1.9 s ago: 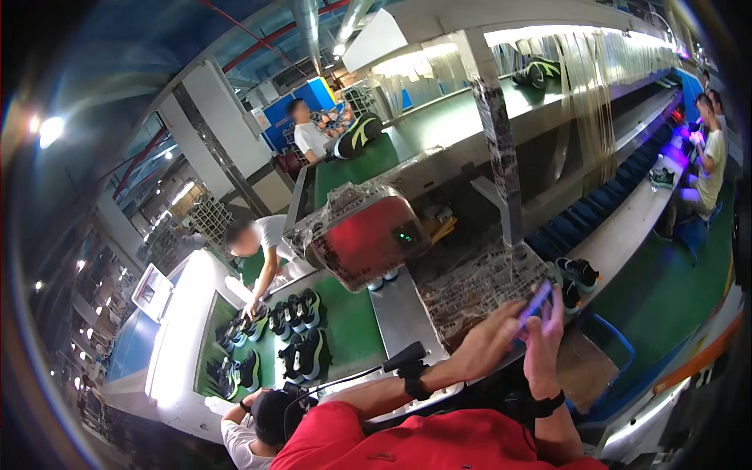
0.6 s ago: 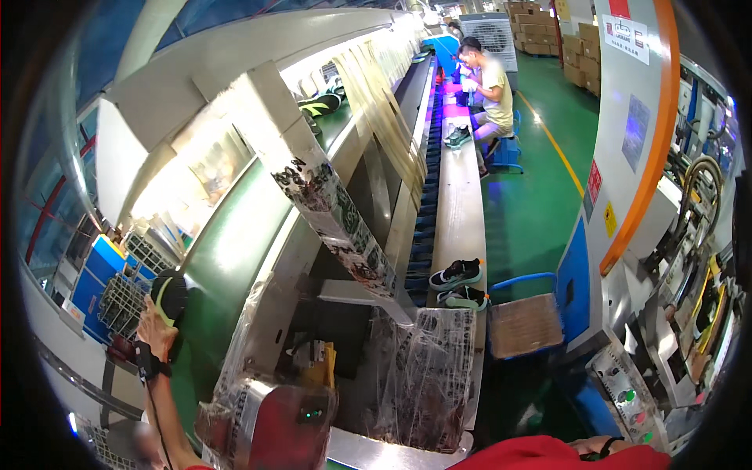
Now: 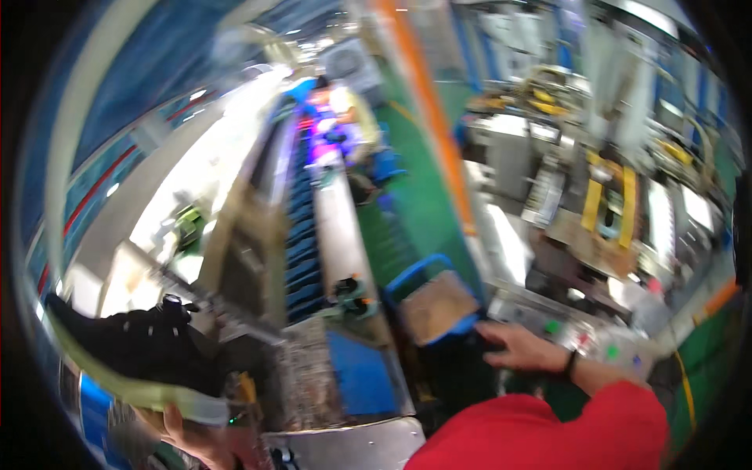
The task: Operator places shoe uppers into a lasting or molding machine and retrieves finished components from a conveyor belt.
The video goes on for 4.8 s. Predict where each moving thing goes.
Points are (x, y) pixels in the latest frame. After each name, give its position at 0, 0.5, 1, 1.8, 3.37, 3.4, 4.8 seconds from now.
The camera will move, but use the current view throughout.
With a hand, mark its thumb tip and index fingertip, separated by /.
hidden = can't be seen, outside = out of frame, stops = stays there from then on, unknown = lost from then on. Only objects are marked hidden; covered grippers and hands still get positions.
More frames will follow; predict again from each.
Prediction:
black sneaker with green-blue sole: (141, 358) (662, 229) (692, 242) (612, 203) hidden hidden hidden
black sneaker with green-blue sole: (610, 215) (610, 215) (610, 196) (516, 241) (426, 454) (416, 460) outside
black sneaker with green-blue sole: hidden hidden hidden hidden (157, 346) (157, 346) (158, 366)
left hand: (172, 403)/(134, 384) (607, 247)/(606, 246) (613, 208)/(602, 200) (488, 273)/(485, 265) (424, 469)/(427, 466) outside (351, 460)/(357, 454)
right hand: (489, 361)/(478, 328) (649, 270)/(655, 236) (698, 265)/(708, 251) (609, 196)/(617, 189) (474, 286)/(471, 280) (447, 281)/(444, 275) (155, 346)/(146, 332)

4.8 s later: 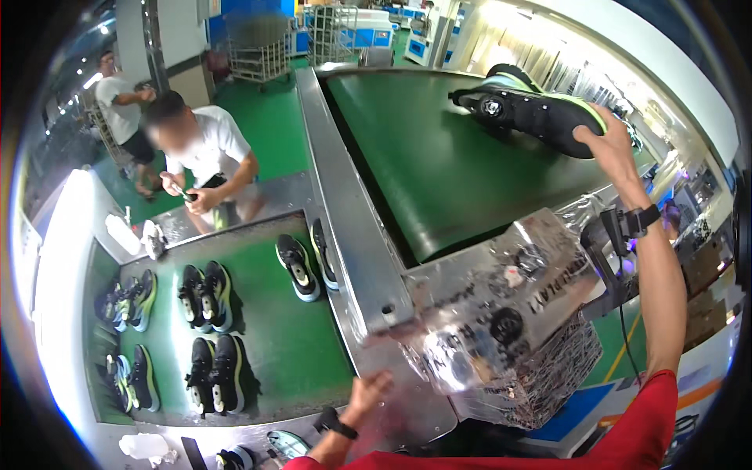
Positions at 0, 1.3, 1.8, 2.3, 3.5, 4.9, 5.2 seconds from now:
black sneaker with green-blue sole: (535, 117) hidden hidden outside hidden hidden hidden
black sneaker with green-blue sole: hidden hidden outside hidden outside (272, 367) (262, 361)
black sneaker with green-blue sole: (513, 80) (513, 80) (513, 80) (513, 80) (513, 80) (433, 98) (559, 63)

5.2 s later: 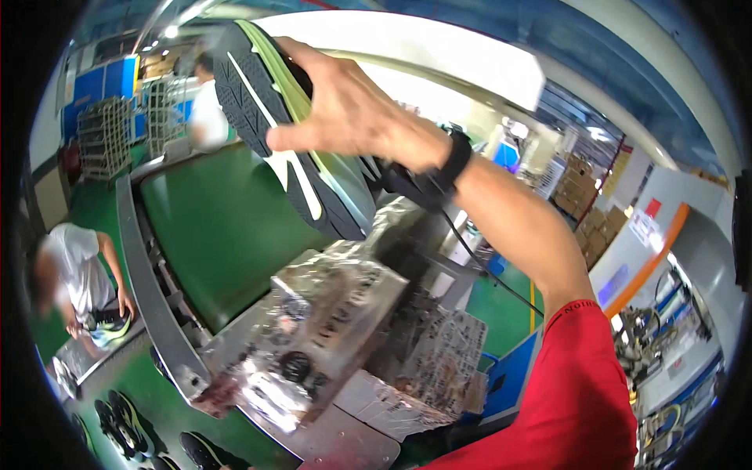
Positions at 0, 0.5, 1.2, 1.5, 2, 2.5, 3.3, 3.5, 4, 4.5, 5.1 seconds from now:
black sneaker with green-blue sole: (294, 129) (583, 350) outside outside (618, 447) (600, 442) hidden hidden hidden hidden hidden
black sneaker with green-blue sole: hidden hidden (621, 454) (605, 439) (613, 436) (582, 411) outside outside (215, 453) outside hidden
black sneaker with green-blue sole: hidden (250, 167) (250, 167) (250, 167) (250, 167) (250, 167) (250, 167) (250, 167) (250, 167) (243, 178) (528, 234)
left hand: outside/(224, 466) (567, 409)/(541, 358) (611, 455)/(603, 451) (601, 448)/(600, 439) (599, 433)/(595, 434) (557, 423)/(552, 418) outside outside outside outside (391, 415)/(415, 403)
right hand: (279, 142)/(280, 59) (574, 382)/(619, 325) outside unknown

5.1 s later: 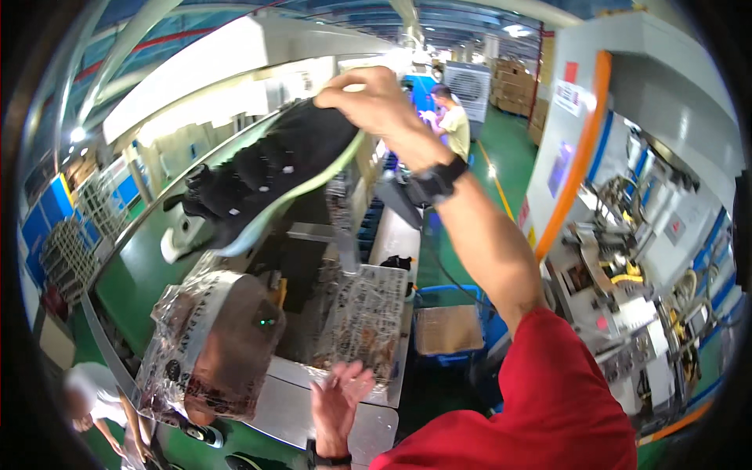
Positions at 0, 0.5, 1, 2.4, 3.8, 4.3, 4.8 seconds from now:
black sneaker with green-blue sole: (264, 176) (580, 354) (647, 381) (630, 323) (633, 328) hidden hidden
black sneaker with green-blue sole: hidden hidden (661, 336) (553, 316) (532, 383) (356, 459) (220, 420)
left hand: (310, 382)/(343, 364) (559, 355)/(566, 354) (645, 355)/(636, 346) (516, 344)/(512, 322) (505, 410)/(494, 399) outside (219, 429)/(222, 431)
right hand: (319, 103)/(333, 106) (629, 310)/(624, 297) (651, 396)/(659, 389) (627, 318)/(642, 315) (537, 382)/(541, 372) (507, 290)/(505, 284) (231, 161)/(211, 153)

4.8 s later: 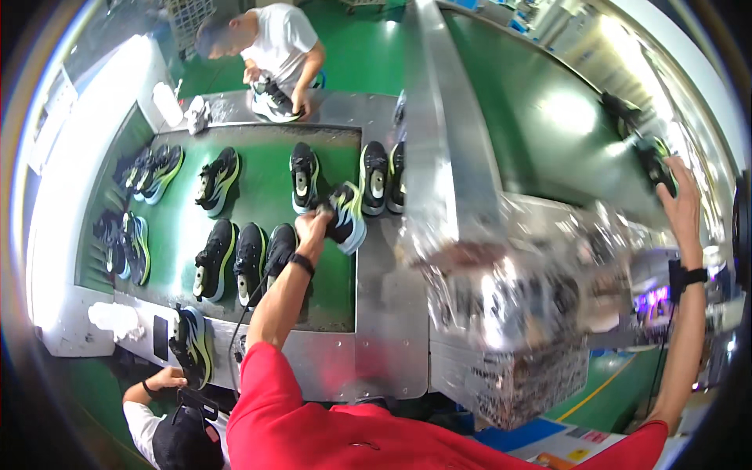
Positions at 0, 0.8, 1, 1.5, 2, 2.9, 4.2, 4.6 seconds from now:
black sneaker with green-blue sole: (343, 216) (320, 176) stops
black sneaker with green-blue sole: (620, 115) (609, 113) (625, 122) (612, 433) outside hidden outside outside
left hand: (328, 215)/(326, 217) (370, 345)/(371, 339) (432, 372)/(434, 372) (604, 436)/(604, 442) outside outside outside outside
right hand: (669, 189)/(670, 162) (623, 126)/(640, 119) (667, 136)/(674, 130) unknown

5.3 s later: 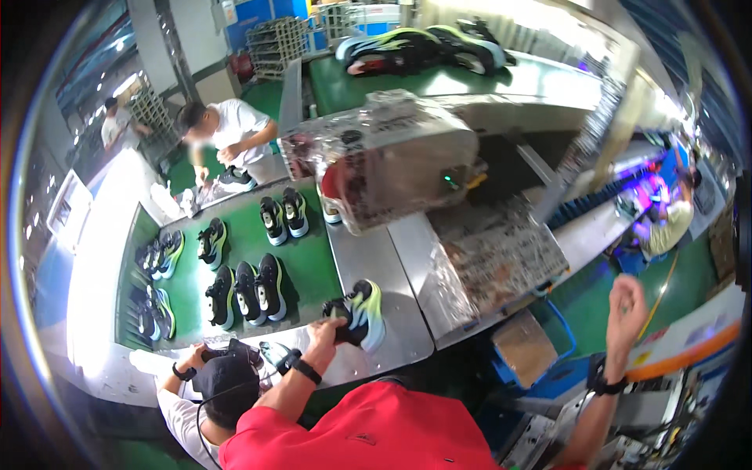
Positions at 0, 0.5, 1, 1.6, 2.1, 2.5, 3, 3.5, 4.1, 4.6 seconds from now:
black sneaker with green-blue sole: (356, 315) (302, 206) (304, 201) hidden hidden hidden hidden hidden hidden hidden
black sneaker with green-blue sole: hidden hidden hidden hidden outside outside outside outside (608, 422) (572, 446)
black sneaker with green-blue sole: (394, 53) (394, 53) (400, 58) (573, 94) (615, 441) outside hidden hidden outside outside
left hand: (343, 319)/(342, 319) (302, 216)/(299, 218) (322, 235)/(308, 227) (460, 234)/(505, 262) (613, 434)/(614, 439) outside outside outside (598, 405)/(597, 400) (563, 426)/(559, 425)
right hand: (616, 289)/(621, 281) (460, 38)/(458, 17) (441, 65)/(449, 56) (646, 31)/(648, 42) outside outside unknown

